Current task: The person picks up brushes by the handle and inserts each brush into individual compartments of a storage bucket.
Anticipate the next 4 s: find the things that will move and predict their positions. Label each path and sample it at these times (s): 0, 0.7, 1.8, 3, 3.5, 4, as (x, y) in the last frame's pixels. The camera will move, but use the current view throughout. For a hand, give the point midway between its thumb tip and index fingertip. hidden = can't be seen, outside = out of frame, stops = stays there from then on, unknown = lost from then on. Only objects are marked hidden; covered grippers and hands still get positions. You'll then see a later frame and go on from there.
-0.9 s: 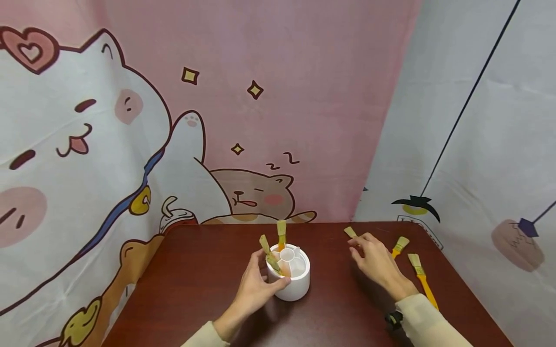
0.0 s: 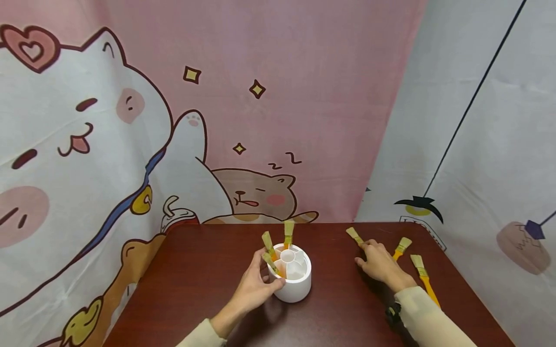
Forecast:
yellow-handled paintbrush: (359, 241) (358, 251) (356, 253) (344, 250) (337, 251) (326, 251)
right hand: (365, 254) (368, 262) (364, 256) (349, 251) (342, 250) (331, 252)

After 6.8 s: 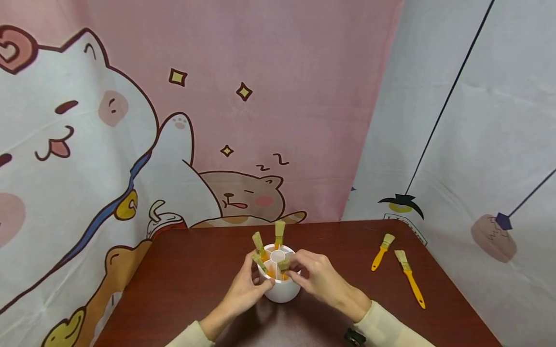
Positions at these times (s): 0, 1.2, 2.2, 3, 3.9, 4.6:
yellow-handled paintbrush: (284, 268) (280, 275) (267, 263) stops
right hand: (293, 271) (290, 279) (312, 267) (337, 254) (368, 246) (386, 250)

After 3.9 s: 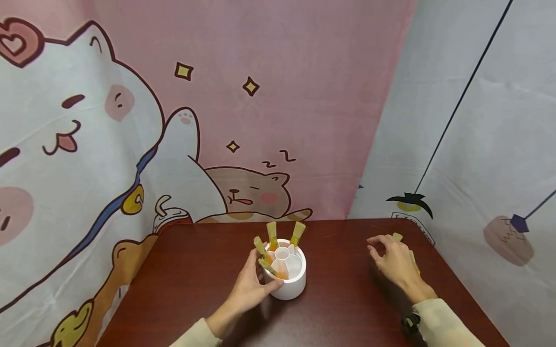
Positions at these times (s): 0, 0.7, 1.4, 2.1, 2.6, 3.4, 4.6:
yellow-handled paintbrush: (397, 237) (392, 250) (394, 249) (387, 251) (384, 250) (384, 249) (377, 245)
right hand: (376, 246) (394, 250) (396, 251) (392, 257) (391, 253) (389, 250) (374, 246)

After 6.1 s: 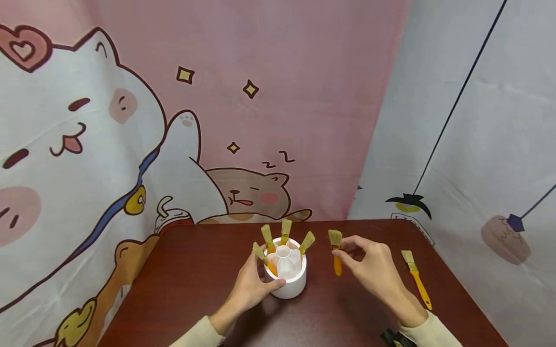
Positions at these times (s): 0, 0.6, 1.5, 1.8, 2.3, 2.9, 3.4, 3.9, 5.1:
yellow-handled paintbrush: (336, 250) (317, 254) (292, 260) (289, 260) (286, 264) (283, 269) (277, 274) (274, 272) (264, 266)
right hand: (343, 252) (325, 258) (300, 263) (295, 265) (294, 270) (291, 276) (285, 279) (290, 277) (367, 261)

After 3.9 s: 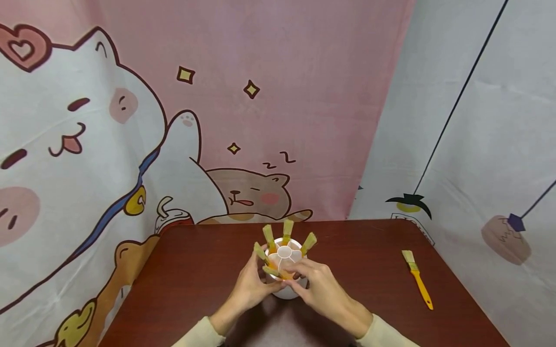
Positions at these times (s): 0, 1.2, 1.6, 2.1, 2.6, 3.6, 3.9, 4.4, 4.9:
yellow-handled paintbrush: (275, 273) (266, 267) stops
yellow-handled paintbrush: (416, 275) (416, 275) (416, 275) (416, 275) (415, 273) (412, 267) (411, 266) (409, 262) (404, 258)
right hand: (292, 278) (368, 261) (388, 256) (405, 256) (423, 262) (419, 268) (419, 268) (416, 262) (409, 257)

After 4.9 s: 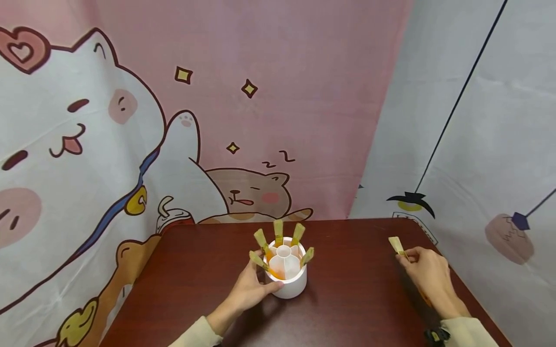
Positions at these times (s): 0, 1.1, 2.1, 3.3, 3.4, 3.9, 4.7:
yellow-handled paintbrush: (403, 256) (372, 249) (330, 250) (299, 248) (296, 249) (293, 253) (292, 262)
right hand: (409, 255) (376, 254) (335, 252) (305, 253) (304, 254) (299, 258) (299, 268)

